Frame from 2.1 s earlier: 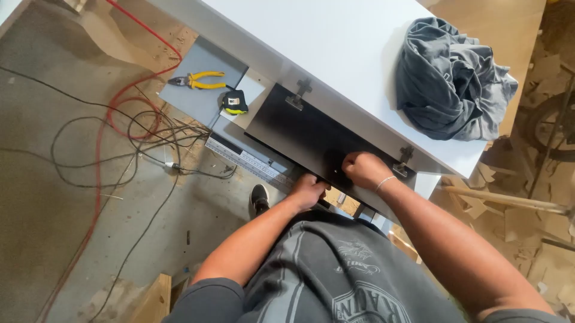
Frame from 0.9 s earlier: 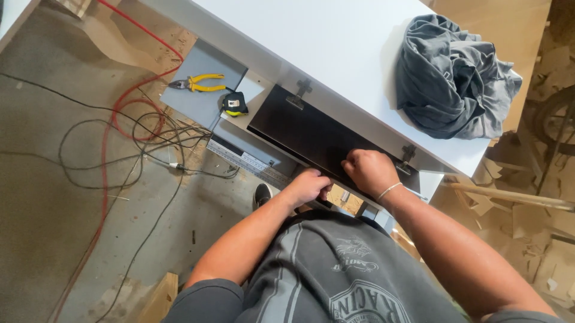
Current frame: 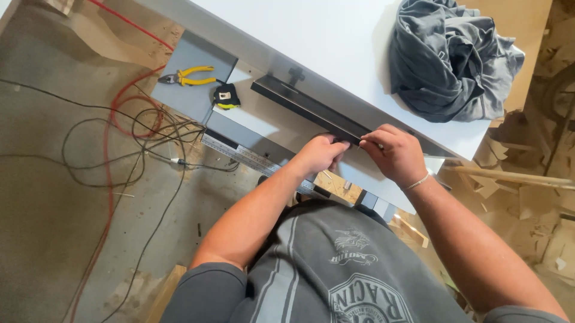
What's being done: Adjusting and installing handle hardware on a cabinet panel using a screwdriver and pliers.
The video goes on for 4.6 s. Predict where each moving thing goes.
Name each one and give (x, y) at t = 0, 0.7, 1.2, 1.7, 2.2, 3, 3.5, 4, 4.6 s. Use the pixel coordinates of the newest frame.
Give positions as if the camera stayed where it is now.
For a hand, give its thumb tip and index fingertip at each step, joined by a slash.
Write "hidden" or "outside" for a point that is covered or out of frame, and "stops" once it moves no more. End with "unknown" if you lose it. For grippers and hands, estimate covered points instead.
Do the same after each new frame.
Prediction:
dark gray hinged cabinet door: (340, 127) (350, 120) (352, 120) (354, 117) (357, 114) (362, 115) (364, 115) (366, 116) (359, 117)
small black knob handle: (338, 141) (342, 137) (337, 155) (343, 152) (343, 152) (343, 151) (342, 152) (336, 154) (295, 186)
left hand: (347, 147)/(341, 161) (350, 141)/(355, 143) (338, 159)/(350, 153) (349, 156)/(351, 146) (353, 154)/(355, 142) (352, 154)/(354, 141) (353, 155)/(352, 143) (344, 154)/(343, 145) (308, 183)/(300, 177)
right hand: (365, 142)/(366, 142) (369, 130)/(371, 129) (369, 131)/(371, 129) (371, 129)/(372, 128) (372, 128)/(372, 129) (371, 128)/(373, 128) (372, 126)/(373, 128) (372, 129)/(374, 129) (367, 127)/(371, 132)

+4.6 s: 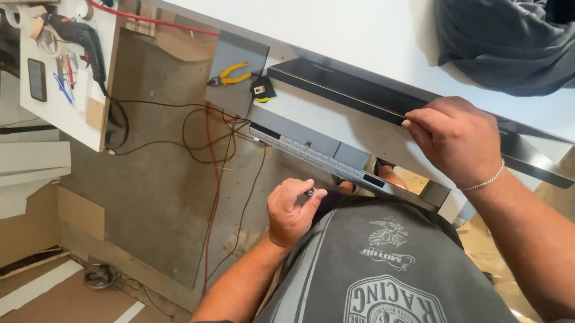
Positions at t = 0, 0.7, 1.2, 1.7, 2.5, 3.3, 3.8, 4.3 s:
small black knob handle: (306, 195) (308, 198) (308, 195) (307, 194) (308, 195) (309, 196) (321, 190) (386, 146)
left hand: (323, 190)/(311, 186) (321, 190)/(313, 187) (318, 189)/(312, 186) (318, 189)/(312, 185) (318, 187)/(315, 182) (319, 189)/(317, 185) (331, 187)/(327, 183) (394, 148)/(396, 137)

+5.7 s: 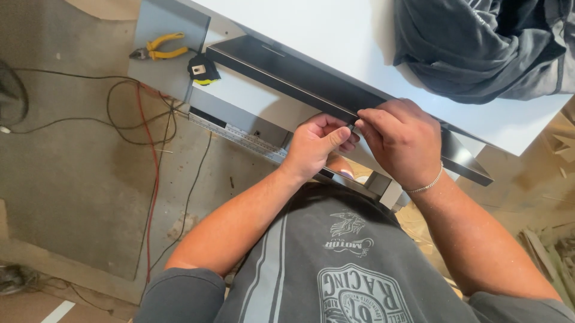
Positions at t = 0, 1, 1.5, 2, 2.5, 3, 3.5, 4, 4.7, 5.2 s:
dark gray hinged cabinet door: (341, 97) (346, 102) (362, 90) (367, 106) (369, 108) (368, 119) stops
small black knob handle: (350, 128) hidden hidden hidden hidden hidden hidden hidden (334, 200) hidden
long silver screw: hidden (368, 149) (399, 216) (419, 209) (422, 219) (395, 229) (390, 220) (386, 217) (350, 222) (346, 226)
screwdriver with clear amber handle: hidden hidden (456, 245) (466, 242) (466, 254) (482, 226) (483, 229) (476, 231) (385, 245) (443, 230)
left hand: (348, 131)/(350, 127) (337, 102)/(328, 117) (344, 85)/(336, 92) (354, 76)/(318, 111) (351, 78)/(321, 114) (385, 223)/(400, 223) (386, 215)/(394, 204) (381, 207)/(383, 200) (332, 181)/(362, 176) (339, 210)/(366, 190)
right hand: (363, 115)/(363, 115) (380, 141)/(375, 135) (421, 211)/(415, 199) (434, 219)/(431, 217) (429, 233)/(437, 229) (398, 242)/(410, 245) (391, 238)/(396, 242) (381, 234)/(388, 234) (361, 226)/(361, 228) (355, 227)/(354, 231)

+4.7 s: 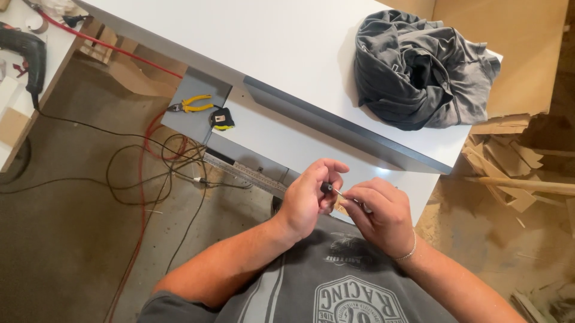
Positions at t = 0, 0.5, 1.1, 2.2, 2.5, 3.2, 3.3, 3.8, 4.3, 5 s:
small black knob handle: (325, 188) hidden hidden (333, 205) (332, 207) (330, 213) stops
long silver screw: (338, 192) (335, 201) hidden (342, 208) (344, 208) (343, 215) (342, 213) (343, 216) (342, 215) (338, 216)
screwdriver with clear amber handle: (364, 205) (400, 190) hidden hidden (364, 217) (401, 203) (407, 201) hidden hidden (390, 197)
left hand: (323, 171)/(344, 169) (330, 184)/(347, 176) (342, 192)/(346, 171) (330, 201)/(331, 216) (332, 210)/(335, 206) (329, 218)/(333, 208) (329, 219)/(334, 209) (330, 220)/(333, 210) (330, 219)/(333, 209) (324, 209)/(331, 219)
right hand: (345, 195)/(346, 195) (342, 201)/(341, 203) (346, 193)/(350, 211) (344, 210)/(344, 210) (341, 213)/(347, 202) (347, 218)/(351, 205) (348, 215)/(348, 211) (342, 223)/(346, 208) (345, 219)/(346, 215) (344, 220)/(342, 219)

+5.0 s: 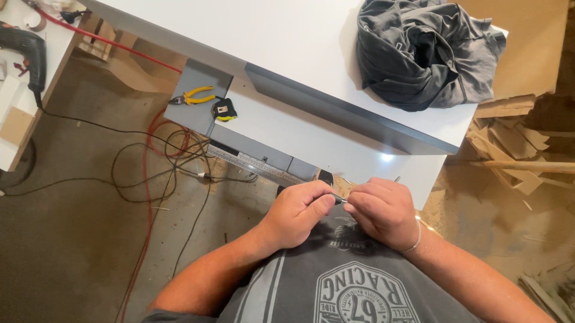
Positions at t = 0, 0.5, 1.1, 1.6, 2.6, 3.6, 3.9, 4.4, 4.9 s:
small black knob handle: (337, 199) (338, 202) (337, 206) (341, 202) (346, 127) (347, 123) (348, 123) (348, 122) (327, 151)
long silver screw: (344, 201) (346, 205) hidden hidden (351, 118) (351, 116) (351, 116) (352, 116) (335, 151)
screwdriver with clear amber handle: (396, 179) (392, 179) hidden hidden hidden hidden hidden hidden (462, 175)
left hand: (330, 194)/(338, 204) (336, 203)/(337, 201) (339, 213)/(343, 203) (339, 201)/(343, 196) (347, 130)/(346, 128) (351, 128)/(345, 128) (352, 127)/(345, 127) (352, 127)/(346, 127) (325, 145)/(328, 161)
right hand: (350, 204)/(349, 204) (350, 207)/(349, 207) (351, 211)/(352, 213) (353, 200)/(353, 209) (386, 152)/(402, 125) (382, 158)/(397, 130) (382, 158)/(396, 130) (383, 155)/(397, 127) (517, 131)/(516, 114)

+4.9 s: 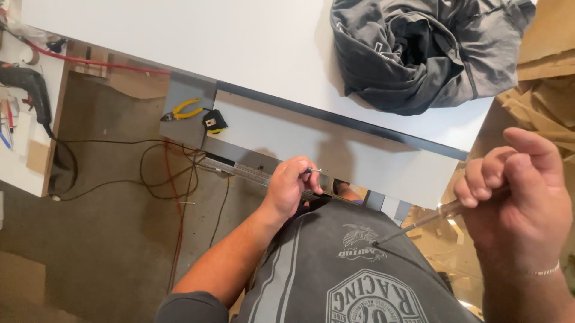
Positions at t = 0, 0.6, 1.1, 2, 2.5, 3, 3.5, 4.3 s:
small black knob handle: (307, 170) (274, 226) (258, 241) (260, 239) (273, 241) hidden hidden hidden
long silver screw: (316, 170) (284, 228) (267, 241) (269, 242) (279, 242) (280, 244) (275, 239) (274, 250)
screwdriver with clear amber handle: (447, 212) (392, 240) (360, 268) (355, 272) (359, 270) (380, 258) (346, 268) (343, 277)
left hand: (305, 165)/(310, 181) (273, 220)/(261, 238) (259, 233)/(247, 252) (263, 225)/(244, 240) (276, 223)/(255, 239) (274, 224)/(259, 246) (270, 217)/(255, 245) (271, 231)/(252, 246)
right hand: (515, 159)/(516, 137) (436, 274)/(422, 245) (396, 298)/(384, 280) (387, 297)/(374, 288) (396, 298)/(381, 285) (416, 283)/(406, 262) (375, 295)/(351, 271) (372, 305)/(348, 277)

